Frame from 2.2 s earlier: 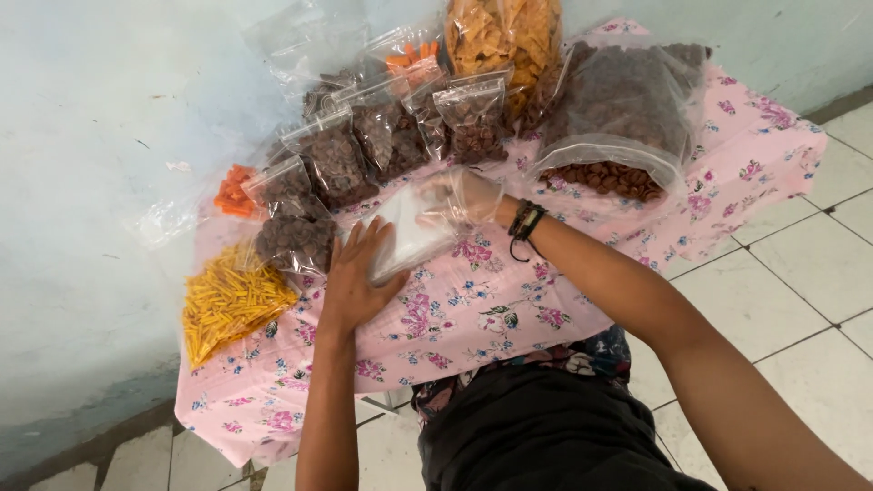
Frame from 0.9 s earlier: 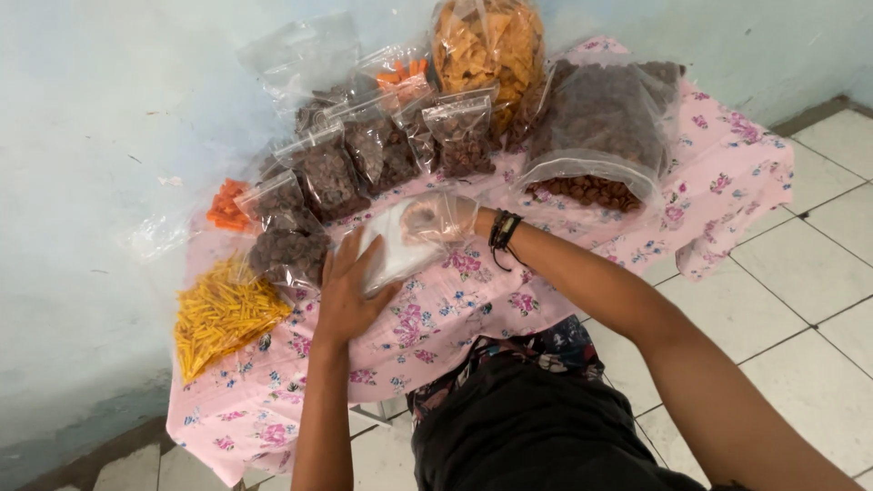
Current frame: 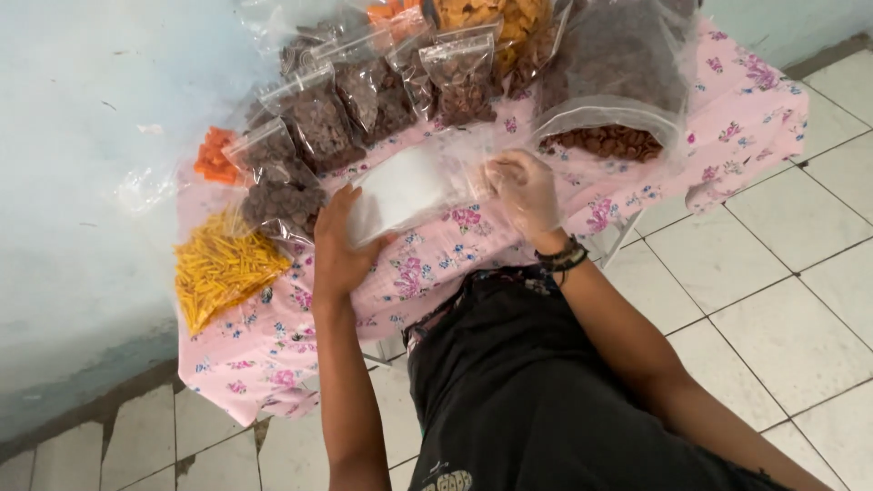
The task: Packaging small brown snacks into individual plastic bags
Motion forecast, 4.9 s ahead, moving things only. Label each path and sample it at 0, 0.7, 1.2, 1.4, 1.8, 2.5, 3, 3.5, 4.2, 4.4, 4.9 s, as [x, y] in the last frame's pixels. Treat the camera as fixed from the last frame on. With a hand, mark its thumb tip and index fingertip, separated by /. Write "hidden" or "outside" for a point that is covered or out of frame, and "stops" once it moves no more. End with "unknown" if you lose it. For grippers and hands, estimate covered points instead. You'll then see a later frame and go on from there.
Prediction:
small clear zip bag: [457, 177] [474, 177] [475, 173] [474, 170] [476, 169] [472, 168] [471, 166] [473, 166] [479, 179] [492, 190] [507, 212]
left hand: [397, 240]/[360, 191] [488, 220]/[469, 187] [492, 207]/[480, 185] [488, 206]/[481, 186] [492, 206]/[486, 191] [485, 202]/[481, 191] [485, 204]/[480, 189] [487, 206]/[476, 191] [488, 214]/[480, 204] [491, 219]/[484, 204] [539, 245]/[526, 221]
right hand: [487, 169]/[488, 155] [507, 202]/[508, 189] [488, 214]/[488, 200] [484, 214]/[485, 203] [488, 216]/[490, 202] [478, 212]/[486, 198] [472, 216]/[481, 202] [475, 212]/[480, 204] [504, 200]/[503, 188] [529, 195]/[532, 188] [524, 217]/[527, 200]

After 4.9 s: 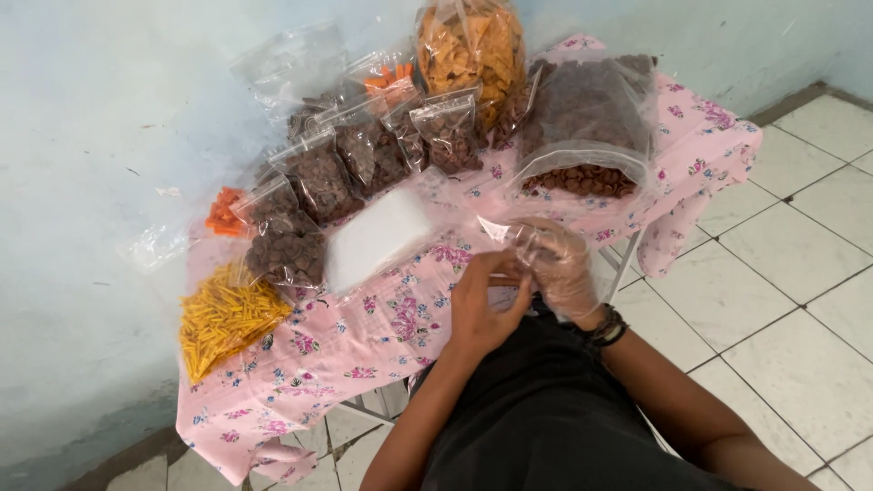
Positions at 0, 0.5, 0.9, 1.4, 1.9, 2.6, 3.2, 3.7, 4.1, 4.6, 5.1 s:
small clear zip bag: [494, 245] [521, 260] [520, 240] [521, 235] [515, 234] [513, 237] [519, 231] [518, 225] [518, 220] [512, 214] [509, 213]
left hand: [526, 274]/[511, 252] [531, 280]/[528, 228] [536, 264]/[511, 202] [535, 263]/[507, 203] [532, 260]/[500, 209] [532, 264]/[501, 211] [535, 265]/[513, 214] [531, 247]/[523, 204] [530, 246]/[523, 202] [525, 238]/[515, 182] [530, 238]/[512, 168]
right hand: [511, 250]/[512, 234] [516, 268]/[521, 259] [562, 200]/[567, 173] [553, 190]/[554, 186] [547, 192]/[558, 185] [542, 196]/[544, 187] [534, 201]/[537, 190] [534, 203]/[534, 196] [533, 197]/[532, 191] [536, 192]/[542, 186] [522, 179]/[523, 165]

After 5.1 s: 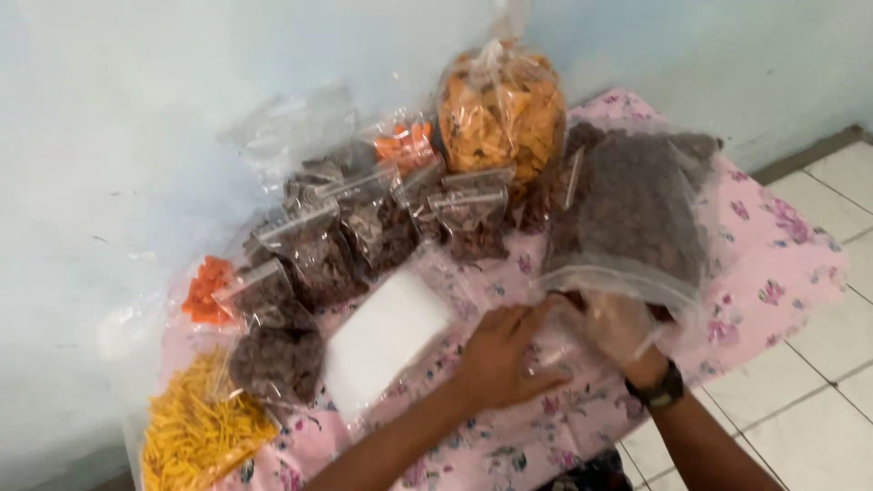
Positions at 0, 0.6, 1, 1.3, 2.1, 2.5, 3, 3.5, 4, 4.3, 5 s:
small clear zip bag: [550, 348] [562, 325] [571, 308] [576, 299] [533, 278] [534, 271] [532, 270] stops
left hand: [572, 379]/[555, 299] [570, 347]/[576, 327] unknown

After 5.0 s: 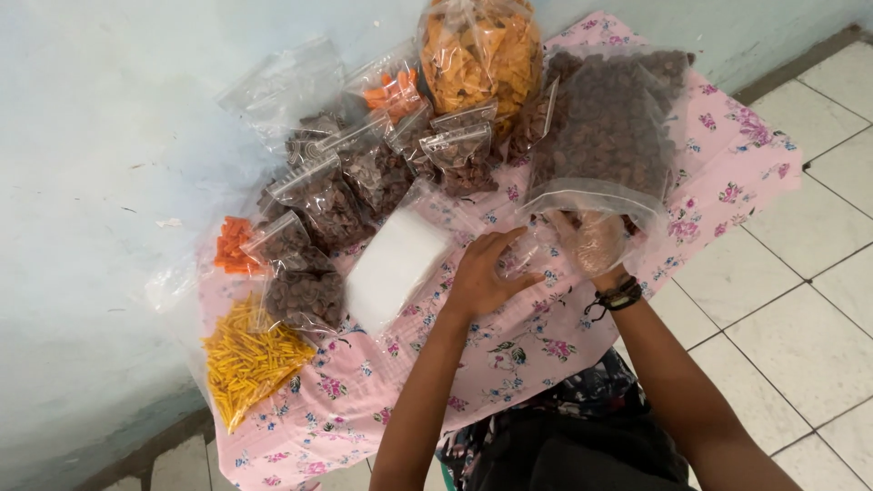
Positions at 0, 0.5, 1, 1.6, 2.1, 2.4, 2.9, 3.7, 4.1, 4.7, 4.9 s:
right hand: [549, 203]/[566, 207] [538, 209]/[559, 216] [543, 223]/[544, 211] [542, 220]/[552, 212] [541, 217]/[547, 212] [545, 215]/[556, 215] [549, 222]/[577, 228] [545, 215]/[558, 221] [551, 224]/[560, 225] [528, 225]/[544, 232] [529, 231]/[538, 223]

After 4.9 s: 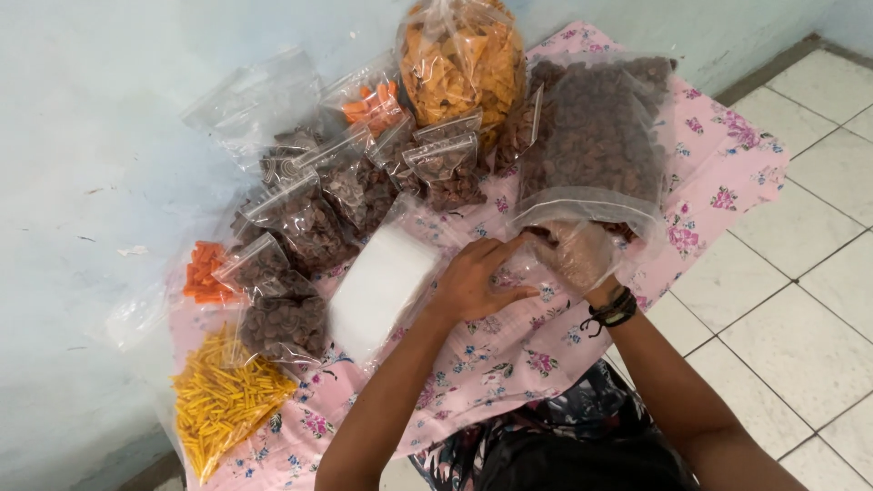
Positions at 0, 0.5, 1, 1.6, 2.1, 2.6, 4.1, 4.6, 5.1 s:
small clear zip bag: [518, 270] [513, 262] [515, 262] [516, 263] [513, 266] [511, 264] [514, 263] [503, 251] [505, 256]
pinch of small brown snacks: hidden hidden [567, 236] [552, 249] [544, 252] [514, 274] [512, 274] [505, 266] [507, 268]
left hand: [534, 292]/[526, 239] [529, 281]/[515, 230] [535, 289]/[513, 229] [538, 288]/[508, 242] [539, 290]/[507, 244] [538, 291]/[508, 245] [536, 286]/[518, 224] [524, 276]/[496, 215] [527, 279]/[504, 226]
right hand: [523, 242]/[532, 234] [523, 225]/[535, 217] [542, 240]/[549, 219] [534, 262]/[529, 248] [537, 264]/[528, 253] [531, 264]/[525, 251] [531, 228]/[531, 212] [516, 211]/[514, 194] [509, 215]/[514, 212]

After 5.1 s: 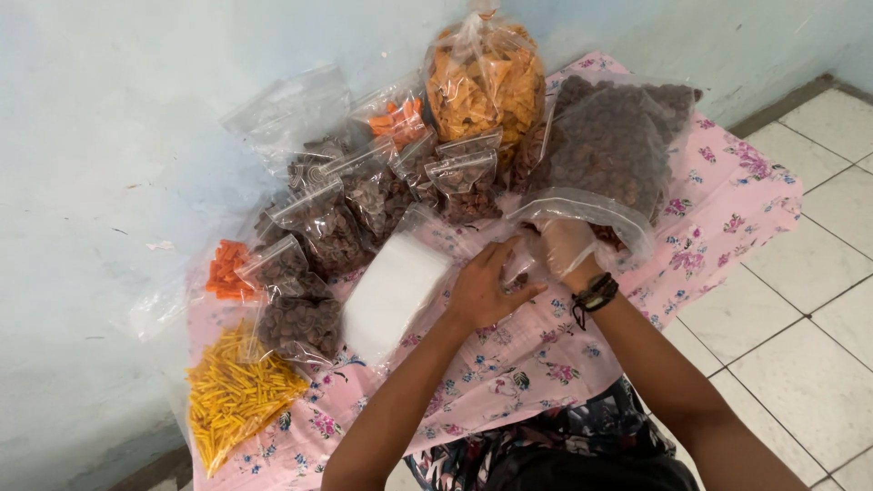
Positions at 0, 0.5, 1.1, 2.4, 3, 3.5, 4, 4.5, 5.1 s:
pinch of small brown snacks: hidden [548, 232] [547, 235] [524, 268] [514, 278] [513, 277] [517, 278] [518, 273] [519, 270]
right hand: [524, 230]/[528, 228] [541, 239]/[532, 224] [536, 241]/[532, 225] [524, 259]/[520, 251] [545, 248]/[542, 242] [539, 270]/[539, 259] [529, 257]/[530, 245] [538, 238]/[541, 234] [534, 242]/[532, 226]

